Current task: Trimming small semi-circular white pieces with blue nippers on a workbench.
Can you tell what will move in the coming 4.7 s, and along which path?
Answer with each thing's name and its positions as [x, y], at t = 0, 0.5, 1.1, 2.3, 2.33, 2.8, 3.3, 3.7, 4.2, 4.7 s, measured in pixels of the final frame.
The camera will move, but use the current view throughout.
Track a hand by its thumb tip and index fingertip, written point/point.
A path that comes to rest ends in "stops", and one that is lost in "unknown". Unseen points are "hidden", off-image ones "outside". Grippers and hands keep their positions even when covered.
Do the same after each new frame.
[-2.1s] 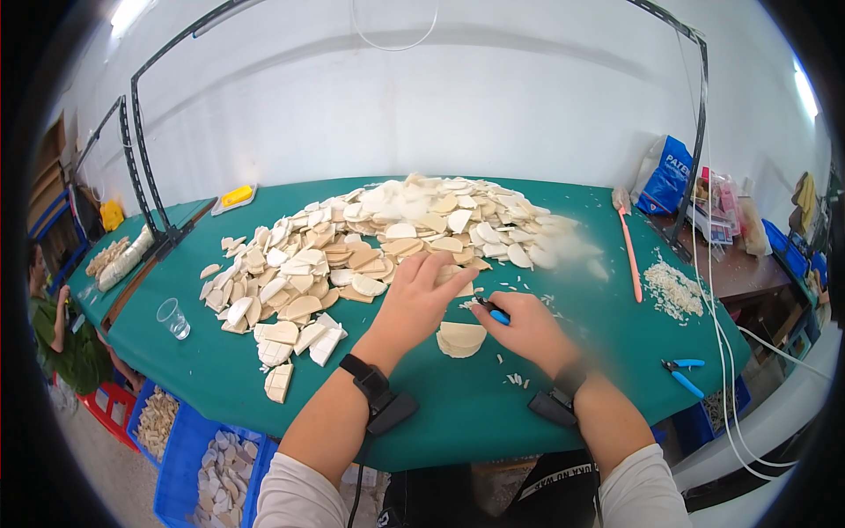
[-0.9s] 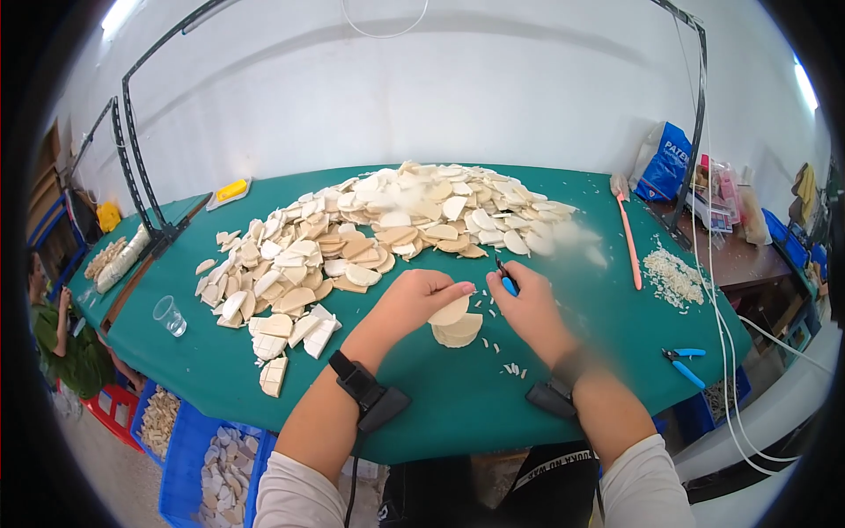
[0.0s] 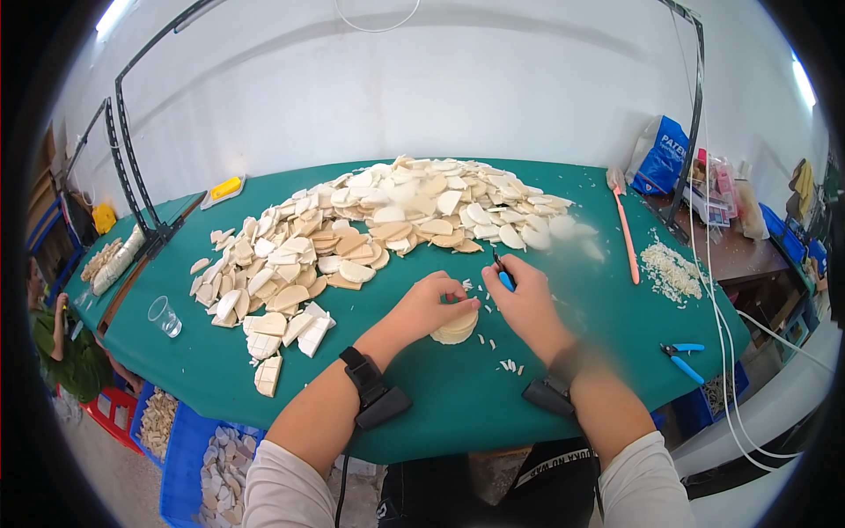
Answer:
stack of semicircular white pieces: [454, 325] [452, 320] [453, 322] [458, 310] [458, 310] [459, 303] [458, 298] [463, 301] [453, 281] [451, 294]
left hand: [478, 307]/[464, 307] [458, 340]/[453, 302] [453, 349]/[444, 317] [465, 333]/[453, 307] [466, 333]/[452, 307] [469, 326]/[451, 305] [469, 318]/[449, 302] [467, 325]/[457, 300] [463, 307]/[458, 286] [463, 316]/[459, 300]
right hand: [485, 270]/[496, 277] [483, 271]/[494, 278] [483, 271]/[494, 278] [484, 274]/[494, 279] [484, 274]/[494, 279] [483, 274]/[493, 279] [483, 275]/[493, 279] [483, 275]/[494, 280] [479, 268]/[478, 259] [464, 304]/[466, 285]

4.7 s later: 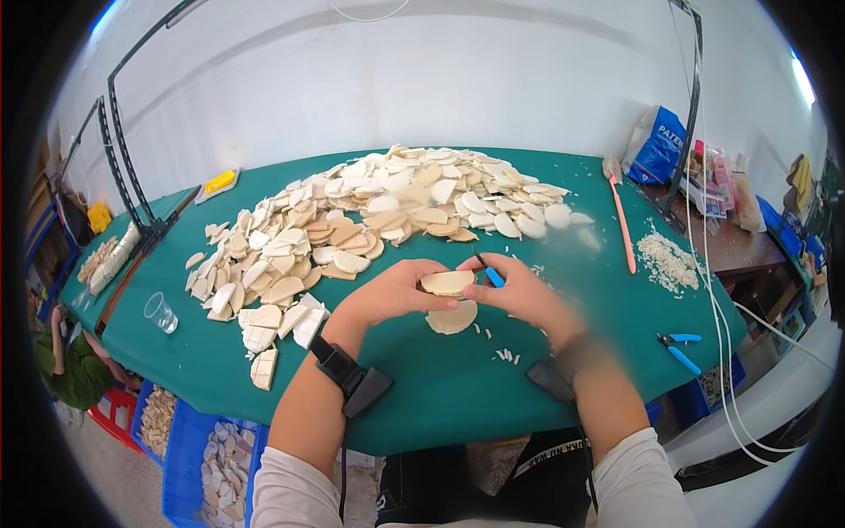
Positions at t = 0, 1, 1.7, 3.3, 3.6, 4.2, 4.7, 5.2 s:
blue-handled nippers: [491, 273] [487, 282] [491, 279] [507, 250] [508, 251] [510, 249] [482, 299] [481, 294]
stack of semicircular white pieces: [448, 282] [453, 288] [458, 286] [468, 319] [465, 313] [455, 305] stops
semicircular white piece: [452, 318] [452, 318] [452, 318] [484, 339] [488, 333] hidden hidden hidden
left hand: [459, 304]/[455, 289] [459, 310]/[458, 288] [463, 306]/[462, 285] [471, 367]/[476, 332] [470, 358]/[472, 333] [454, 330]/[459, 294] [448, 330]/[449, 294] [447, 325]/[446, 293]
right hand: [460, 293]/[463, 274] [465, 306]/[469, 273] [469, 304]/[473, 274] [486, 247]/[493, 255] [487, 246]/[495, 253] [490, 246]/[498, 254] [468, 332]/[471, 295] [465, 324]/[469, 291]

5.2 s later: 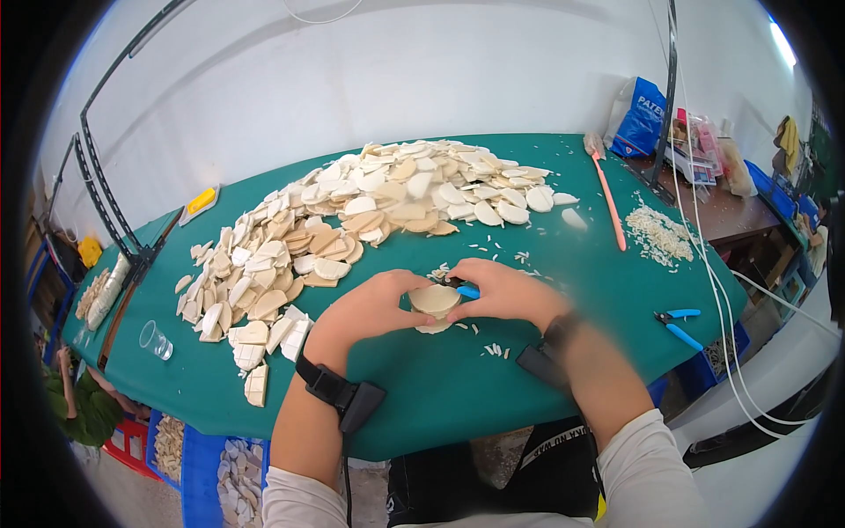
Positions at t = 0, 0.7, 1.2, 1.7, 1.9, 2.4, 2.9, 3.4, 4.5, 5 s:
blue-handled nippers: [465, 289] [469, 289] [470, 285] [469, 297] [464, 298] [461, 300] [458, 304] [457, 306] [463, 296] [463, 294]
left hand: [432, 324]/[428, 291] [433, 327]/[430, 296] [433, 323]/[432, 294] [438, 329]/[437, 289] [437, 327]/[434, 295] [437, 331]/[430, 304] [433, 336]/[426, 309] [432, 339]/[422, 313] [440, 330]/[429, 304] [437, 330]/[425, 301]

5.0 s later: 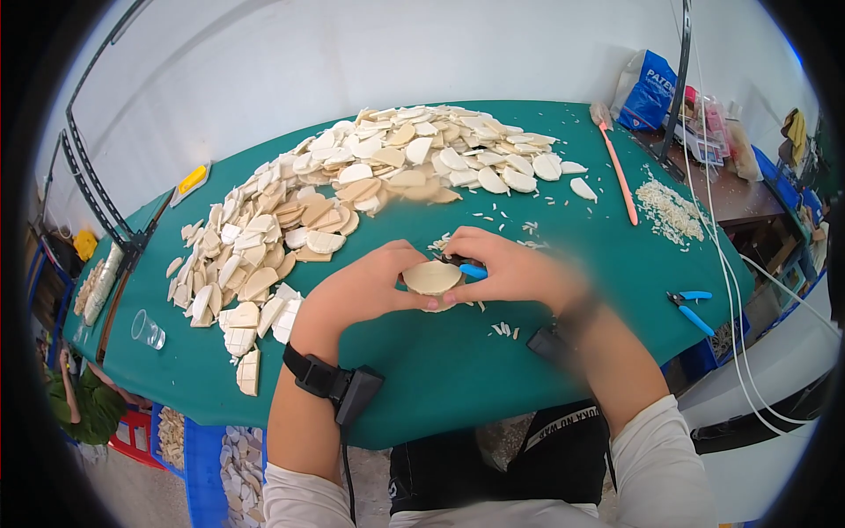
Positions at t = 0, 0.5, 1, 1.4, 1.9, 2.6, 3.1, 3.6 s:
blue-handled nippers: [469, 268] [473, 266] [474, 266] [477, 246] [462, 282] [467, 240] [471, 199] [510, 216]
stack of semicircular white pieces: [432, 279] [434, 277] [437, 280] [440, 283] [435, 293] [425, 286] [377, 240] [122, 398]
left hand: [440, 307]/[427, 275] [437, 304]/[428, 271] [442, 308]/[428, 276] [449, 312]/[433, 272] [439, 320]/[428, 288] [419, 317]/[412, 287] [400, 273]/[410, 226] [112, 415]/[120, 371]
right hand: [451, 301]/[450, 269] [452, 299]/[446, 265] [456, 299]/[453, 266] [454, 278]/[453, 243] [460, 315]/[450, 277] [448, 280]/[448, 247] [449, 223]/[454, 207] [478, 227]/[477, 212]

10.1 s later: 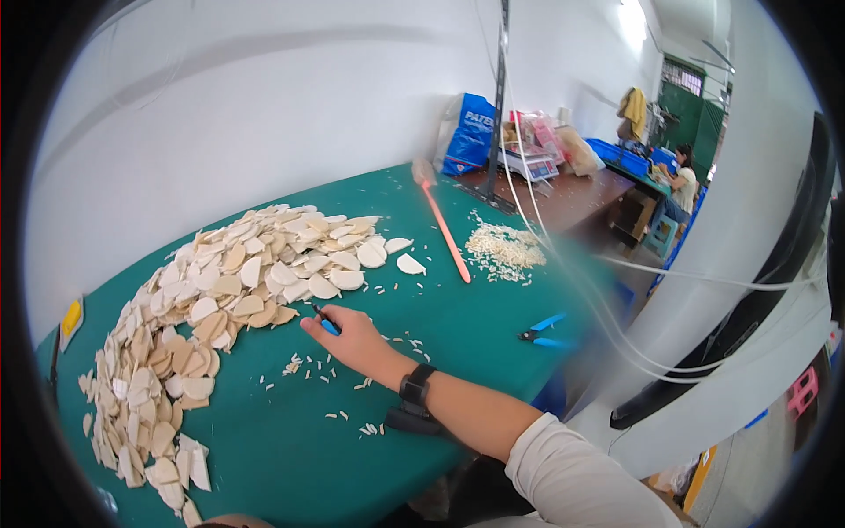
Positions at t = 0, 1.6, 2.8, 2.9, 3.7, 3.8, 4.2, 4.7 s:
blue-handled nippers: [326, 322] [327, 310] [350, 327] [347, 333] [354, 308] [349, 316] [323, 349] [319, 356]
semicircular white piece with tab: hidden hidden [202, 365] [204, 361] [291, 352] [294, 356] [277, 372] [278, 373]
left hand: [120, 324]/[135, 314] [212, 437]/[243, 407] [188, 352]/[185, 363] [192, 345]/[190, 357] [286, 359]/[281, 349] [283, 364]/[281, 349] stops
right hand: [302, 323]/[317, 332] [301, 301]/[315, 324] [341, 300]/[340, 324] [339, 307]/[338, 330] [336, 315]/[347, 314] [324, 327]/[337, 321] [310, 360]/[322, 349] [308, 369]/[316, 356]

